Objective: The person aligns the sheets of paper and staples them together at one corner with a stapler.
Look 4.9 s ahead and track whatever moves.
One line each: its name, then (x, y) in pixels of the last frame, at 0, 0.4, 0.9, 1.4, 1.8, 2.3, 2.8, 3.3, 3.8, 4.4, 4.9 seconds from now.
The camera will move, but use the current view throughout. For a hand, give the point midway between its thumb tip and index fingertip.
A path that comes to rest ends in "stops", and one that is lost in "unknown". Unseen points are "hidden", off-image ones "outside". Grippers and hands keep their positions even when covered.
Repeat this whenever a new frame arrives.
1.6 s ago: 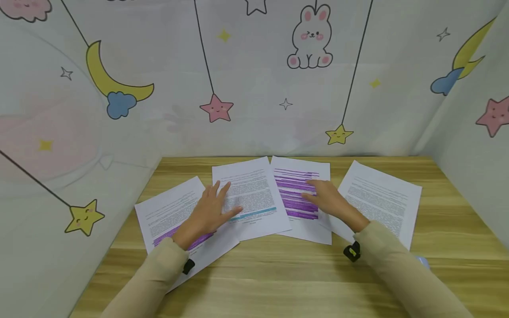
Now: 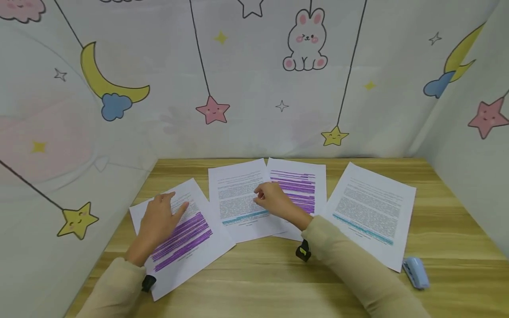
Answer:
left hand: (178, 198) (166, 200) (150, 211) (140, 216) (138, 220) (136, 222) (135, 224) stops
right hand: (250, 196) (240, 199) (231, 204) (225, 206) (222, 210) (218, 211) (215, 211) (213, 212) (212, 214) stops

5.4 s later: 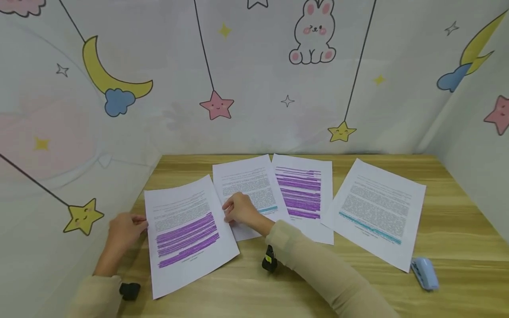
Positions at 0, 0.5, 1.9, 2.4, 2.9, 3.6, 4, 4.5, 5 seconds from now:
printed sheet with purple highlighting: (188, 231) (195, 229) (225, 225) (237, 222) (249, 222) (266, 222) (275, 224) (284, 227) (292, 233)
left hand: (145, 221) (153, 216) (185, 206) (195, 202) (206, 201) (223, 200) (233, 201) (241, 204) (248, 207)
right hand: (221, 214) (227, 211) (258, 211) (270, 210) (283, 211) (298, 212) (307, 215) (318, 221) (327, 229)

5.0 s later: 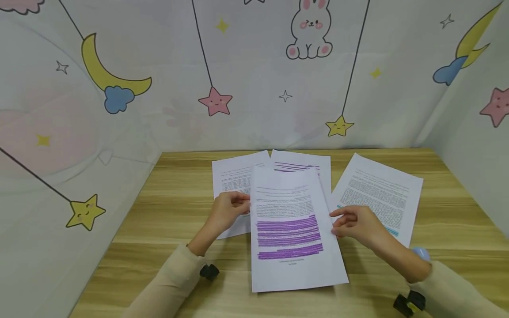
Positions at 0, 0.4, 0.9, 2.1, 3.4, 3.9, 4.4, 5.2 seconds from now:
printed sheet with purple highlighting: (290, 227) (294, 232) (296, 236) (301, 244) stops
left hand: (246, 202) (250, 205) (252, 209) (258, 217) (253, 218) (247, 215) (238, 211) (220, 198)
right hand: (324, 222) (329, 229) (332, 235) (338, 246) (340, 250) (340, 241) (334, 227) (310, 197)

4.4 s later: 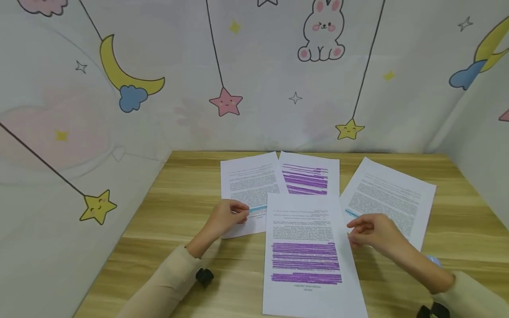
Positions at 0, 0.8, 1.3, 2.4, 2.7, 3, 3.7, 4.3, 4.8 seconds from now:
left hand: (245, 211) (228, 198) (221, 193) (214, 187) (213, 185) (212, 185) (212, 184) (215, 185) (216, 185)
right hand: (342, 230) (318, 200) (308, 186) (286, 175) (283, 170) (281, 169) (278, 170) stops

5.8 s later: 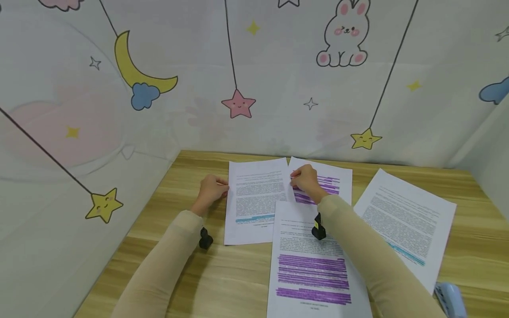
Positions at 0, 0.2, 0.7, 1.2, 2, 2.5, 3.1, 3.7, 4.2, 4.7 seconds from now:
printed sheet with blue highlighting: (260, 200) (260, 199) (257, 198) (251, 196) (241, 194) (235, 192) (232, 191) (239, 192) (253, 194) (264, 198)
left hand: (225, 186) (225, 185) (221, 185) (215, 183) (205, 178) (200, 176) (196, 175) (202, 176) (214, 177) (225, 179)
right hand: (286, 180) (285, 179) (282, 177) (276, 176) (265, 173) (260, 172) (259, 170) (266, 170) (281, 172) (293, 175)

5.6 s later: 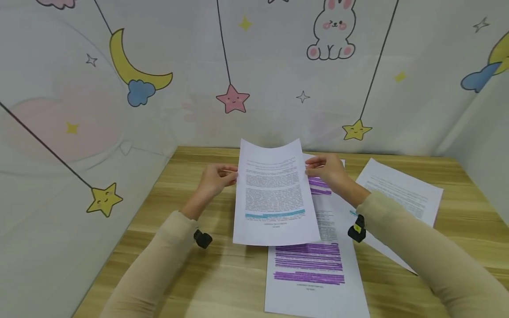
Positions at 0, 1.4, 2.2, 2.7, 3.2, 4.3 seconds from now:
printed sheet with blue highlighting: (274, 192) (296, 211) (306, 225) (308, 232) (310, 238) (312, 244)
left hand: (235, 173) (253, 189) (262, 200) (265, 206) (267, 212) (267, 218)
right hand: (302, 168) (327, 187) (336, 198) (339, 205) (340, 213) (340, 220)

